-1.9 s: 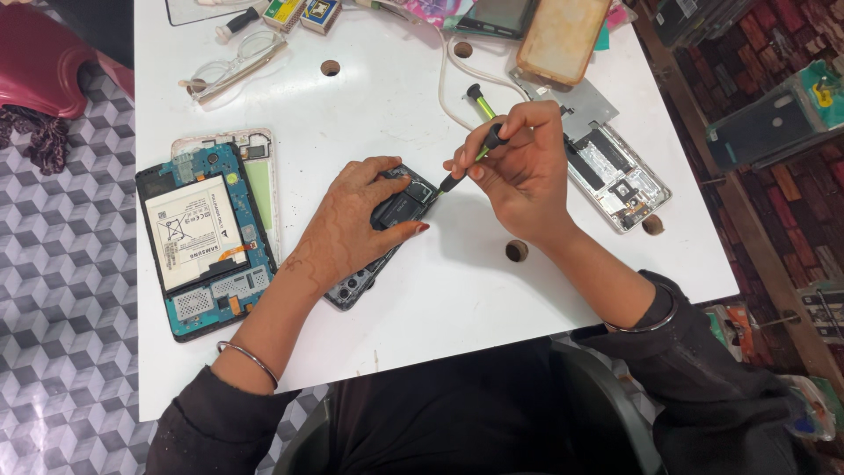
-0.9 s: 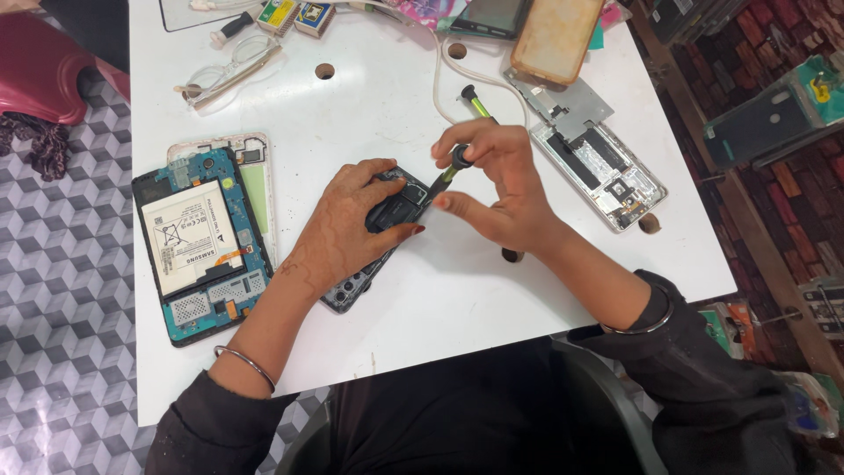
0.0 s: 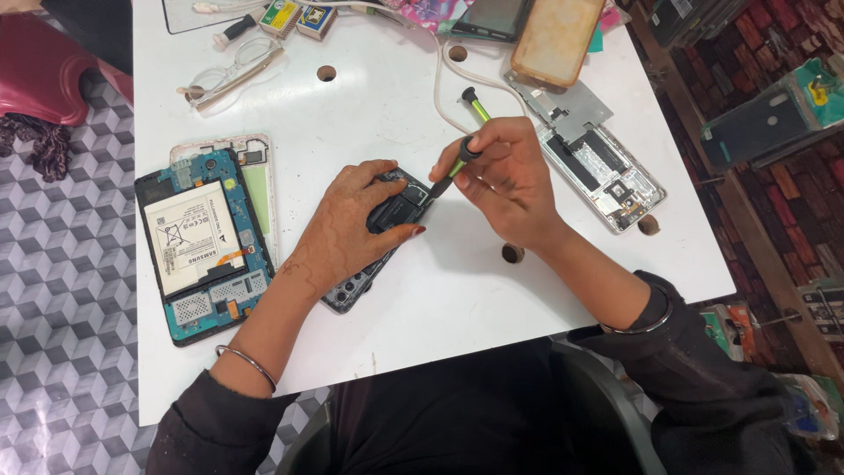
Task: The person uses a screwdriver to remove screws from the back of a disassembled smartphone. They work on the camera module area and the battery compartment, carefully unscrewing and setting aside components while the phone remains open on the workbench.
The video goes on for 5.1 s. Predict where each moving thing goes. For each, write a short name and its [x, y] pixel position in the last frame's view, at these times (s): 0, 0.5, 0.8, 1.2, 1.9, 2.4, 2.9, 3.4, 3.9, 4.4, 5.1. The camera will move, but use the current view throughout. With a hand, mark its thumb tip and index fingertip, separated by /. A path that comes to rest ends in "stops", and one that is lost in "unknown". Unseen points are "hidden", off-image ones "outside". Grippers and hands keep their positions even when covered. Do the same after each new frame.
green and black screwdriver: [454, 170] [460, 170] [460, 169] [460, 174] [463, 173] [457, 188] [457, 188] [456, 178] [460, 181] [452, 185] [451, 177]
left hand: [419, 236]/[405, 188] [419, 235]/[403, 189] [419, 236]/[403, 187] [419, 236]/[403, 188] [417, 237]/[403, 190] [416, 237]/[403, 191] [414, 236]/[403, 190] [415, 237]/[411, 194] [419, 241]/[427, 212] [420, 242]/[422, 210] [419, 245]/[419, 214]
right hand: [456, 176]/[475, 146] [460, 168]/[487, 146] [450, 180]/[489, 150] [463, 171]/[486, 149] [470, 168]/[494, 147] [469, 184]/[478, 172] [444, 207]/[485, 177] [463, 172]/[488, 154] [461, 179]/[493, 162] [439, 199]/[468, 168] [451, 178]/[477, 154]

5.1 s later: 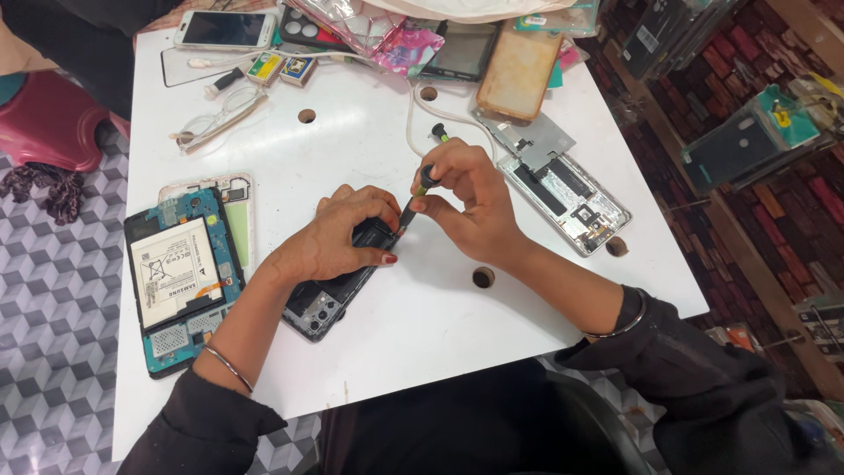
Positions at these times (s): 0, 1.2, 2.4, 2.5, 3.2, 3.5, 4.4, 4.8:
green and black screwdriver: [415, 199] [412, 203] [408, 201] [407, 202] [410, 200] [404, 203] [412, 214] [424, 236]
left hand: [395, 269]/[395, 239] [395, 267]/[392, 241] [396, 264]/[393, 225] [395, 264]/[394, 225] [396, 264]/[395, 224] [394, 263]/[395, 221] [397, 262]/[354, 195] [368, 202]/[355, 185]
right hand: [417, 201]/[435, 176] [414, 205]/[430, 176] [416, 200]/[426, 177] [417, 199]/[427, 177] [418, 196]/[430, 172] [413, 206]/[425, 180] [403, 231]/[431, 192] [418, 242]/[448, 235]

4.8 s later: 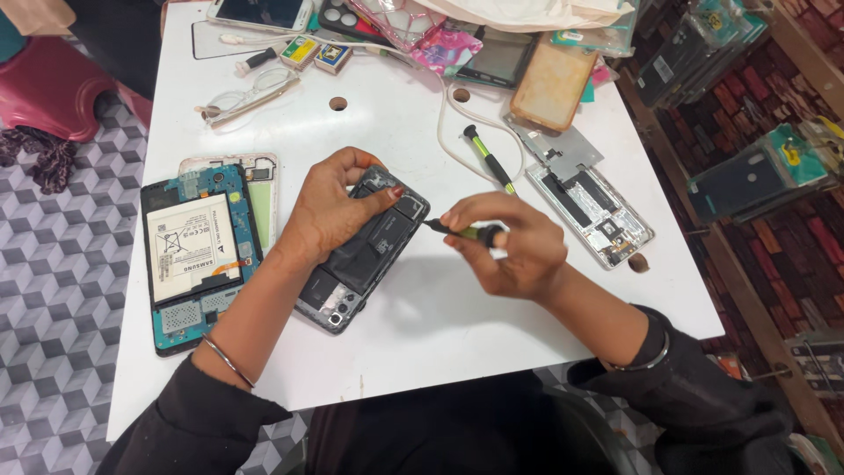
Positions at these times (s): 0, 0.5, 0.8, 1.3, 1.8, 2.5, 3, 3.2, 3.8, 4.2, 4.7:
green and black screwdriver: [466, 232] [485, 221] [484, 211] [483, 208] [479, 211] [479, 211] [475, 214] [477, 214] [478, 216] [474, 219] [479, 223]
left hand: [398, 193]/[385, 175] [393, 175]/[376, 154] [396, 174]/[376, 152] [394, 177]/[372, 154] [396, 178]/[372, 154] stops
right hand: [454, 238]/[496, 233] [480, 225]/[527, 228] [466, 219]/[535, 215] [470, 216]/[529, 214] [477, 221]/[526, 213] [475, 222]/[531, 206] [488, 227]/[516, 208] [485, 228]/[515, 207] [479, 240]/[520, 209] [484, 228]/[504, 214] [482, 242]/[538, 232]

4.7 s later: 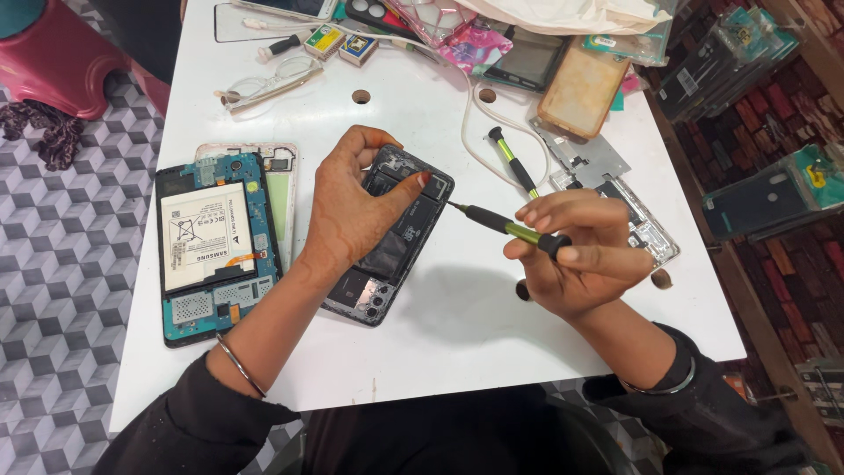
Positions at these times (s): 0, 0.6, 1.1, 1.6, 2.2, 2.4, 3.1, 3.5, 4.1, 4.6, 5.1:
green and black screwdriver: [512, 228] [511, 230] [511, 229] [512, 222] [514, 204] [511, 198] stops
left hand: [423, 180]/[399, 149] [422, 182]/[400, 152] [424, 183]/[402, 154] [423, 182]/[399, 154] [428, 191]/[397, 156] [427, 188]/[394, 155] [432, 194]/[398, 163] stops
right hand: [512, 248]/[576, 242] [508, 235]/[576, 242] [516, 234]/[572, 238] [520, 227]/[570, 235] [507, 214]/[568, 212] [512, 200]/[569, 200] [502, 195]/[562, 178] [511, 200]/[560, 188] stops

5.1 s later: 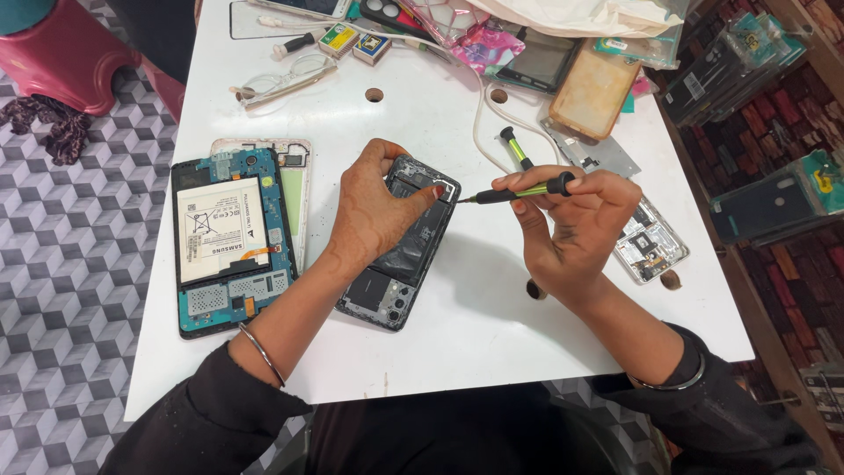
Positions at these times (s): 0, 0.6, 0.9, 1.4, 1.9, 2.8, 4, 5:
black smartphone with back removed: [398, 243] [397, 244] [397, 249] [402, 284] [400, 283] [403, 250] stops
green and black screwdriver: [520, 193] [510, 202] [510, 201] [496, 215] [487, 213] [480, 213] [491, 216] [507, 205]
left hand: [438, 193]/[407, 162] [439, 195]/[408, 164] [442, 204]/[411, 170] [453, 244]/[442, 210] [448, 302]/[450, 207] [441, 288]/[459, 208] [449, 288]/[461, 189] [451, 290]/[454, 253]
right hand: [519, 198]/[568, 185] [513, 205]/[558, 199] [503, 209]/[553, 192] [480, 230]/[519, 192] [480, 236]/[505, 193] [475, 254]/[487, 192] [494, 230]/[511, 190] [504, 213]/[544, 175]

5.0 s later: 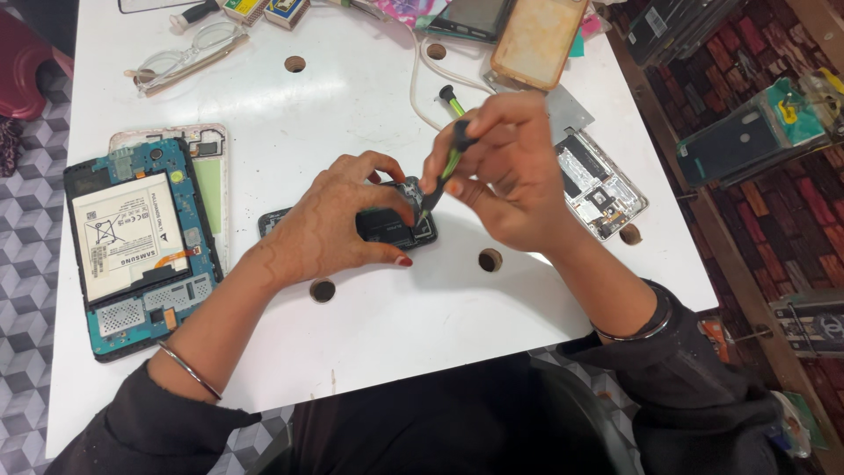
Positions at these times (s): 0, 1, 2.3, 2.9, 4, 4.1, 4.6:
green and black screwdriver: [444, 173] [450, 170] [431, 180] [437, 195] [443, 189] [448, 192] [439, 198]
left hand: [404, 270]/[405, 230] [411, 246]/[407, 221] [417, 245]/[395, 178] [414, 248]/[394, 178] [417, 252]/[393, 179] stops
right hand: [445, 182]/[478, 134] [450, 182]/[476, 138] [428, 199]/[447, 156] [444, 198]/[452, 167] [438, 210]/[464, 165] [443, 208]/[469, 164] [443, 226]/[458, 177]

